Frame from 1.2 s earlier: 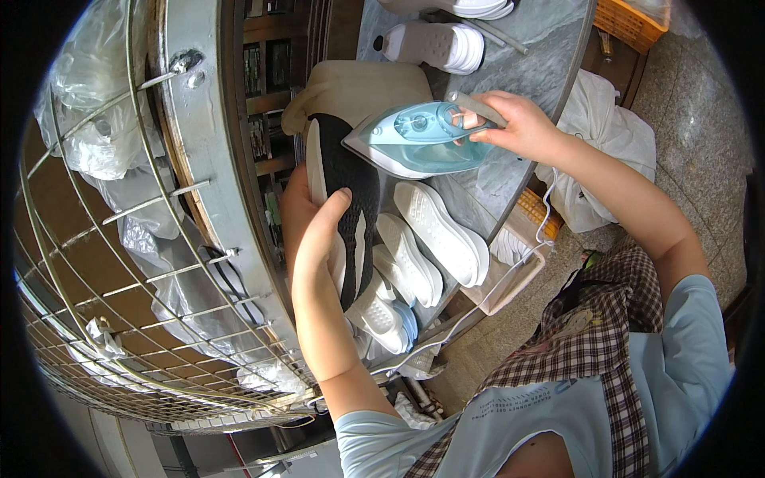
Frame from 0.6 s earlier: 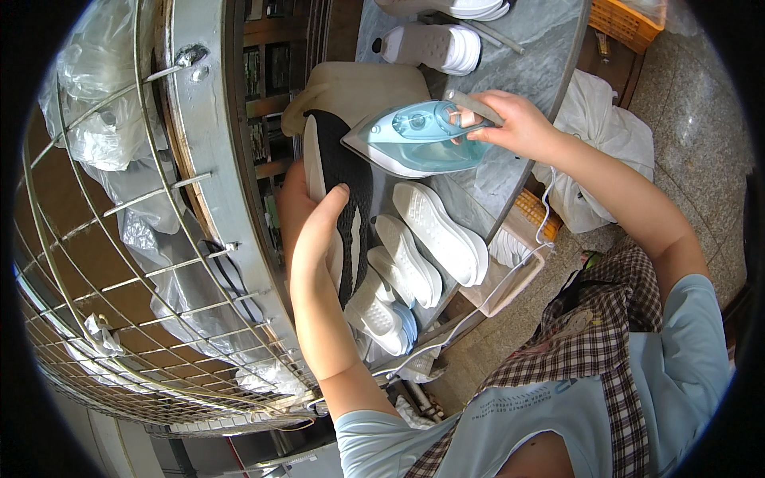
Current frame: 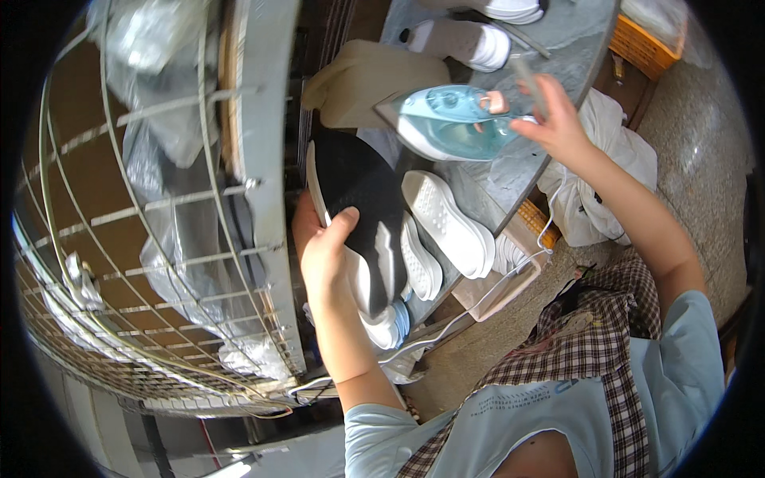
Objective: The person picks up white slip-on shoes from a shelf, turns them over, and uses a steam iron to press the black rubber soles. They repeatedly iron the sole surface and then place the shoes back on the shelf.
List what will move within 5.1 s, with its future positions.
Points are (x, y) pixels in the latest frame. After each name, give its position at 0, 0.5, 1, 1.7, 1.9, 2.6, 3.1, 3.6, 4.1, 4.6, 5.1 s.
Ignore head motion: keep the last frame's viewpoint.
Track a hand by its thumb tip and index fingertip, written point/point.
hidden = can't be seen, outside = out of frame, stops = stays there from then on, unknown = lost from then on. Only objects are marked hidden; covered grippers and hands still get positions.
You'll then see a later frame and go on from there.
gray metal rod: (530, 87) (401, 290) (391, 308) (384, 314) (380, 316) (377, 322) (376, 304) (402, 275) (410, 275) (445, 283) (446, 270)
white shoe sole with black tread: (362, 217) (405, 297) (408, 310) (412, 319) (411, 322) (409, 331) (406, 334) (409, 332) (413, 325) (403, 316) (406, 318)
left hand: (352, 214)/(336, 176) (397, 323)/(386, 271) (401, 335)/(388, 290) (407, 344)/(398, 293) (405, 348)/(398, 296) (403, 358)/(394, 303) (400, 362)/(389, 304) (402, 361)/(394, 301) (404, 351)/(396, 294) (401, 339)/(382, 300) (400, 337)/(382, 303)
right hand: (514, 115)/(521, 83) (439, 288)/(427, 273) (425, 306)/(421, 292) (411, 306)/(424, 292) (405, 306)/(419, 295) (394, 311)/(413, 297) (379, 286)/(399, 291) (407, 253)/(419, 268) (424, 268)/(436, 271) (456, 294)/(455, 272) (460, 276)/(458, 262)

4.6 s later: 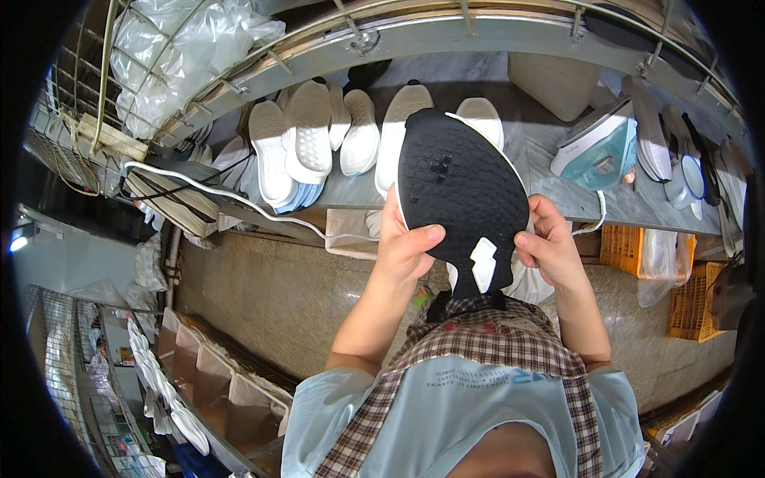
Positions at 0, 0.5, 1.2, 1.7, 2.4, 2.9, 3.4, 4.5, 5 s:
gray metal rod: (530, 219) (519, 207) (514, 158) (512, 156) (513, 158) (513, 158) (513, 158) hidden hidden
white shoe sole with black tread: (464, 203) (454, 208) (425, 214) (417, 214) (397, 206) (540, 208) (566, 227) (524, 195) (523, 195)
white shoe sole with black tread: (482, 122) (482, 122) (482, 122) (482, 122) (482, 122) (482, 122) (471, 159) (401, 208) (392, 208)
left hand: (443, 226)/(435, 162) (430, 221)/(421, 163) (372, 195)/(380, 166) (364, 193)/(372, 167) (364, 211)/(349, 181) (455, 192)/(434, 172) (456, 170)/(461, 169) (403, 230)/(437, 278) (390, 232)/(441, 224)
right hand: (513, 233)/(519, 216) (515, 221)/(515, 209) (523, 186)/(515, 167) (521, 181)/(513, 164) (440, 291)/(428, 233) (572, 285)/(537, 208) (588, 284)/(570, 224) (536, 215)/(506, 252) (535, 206)/(512, 245)

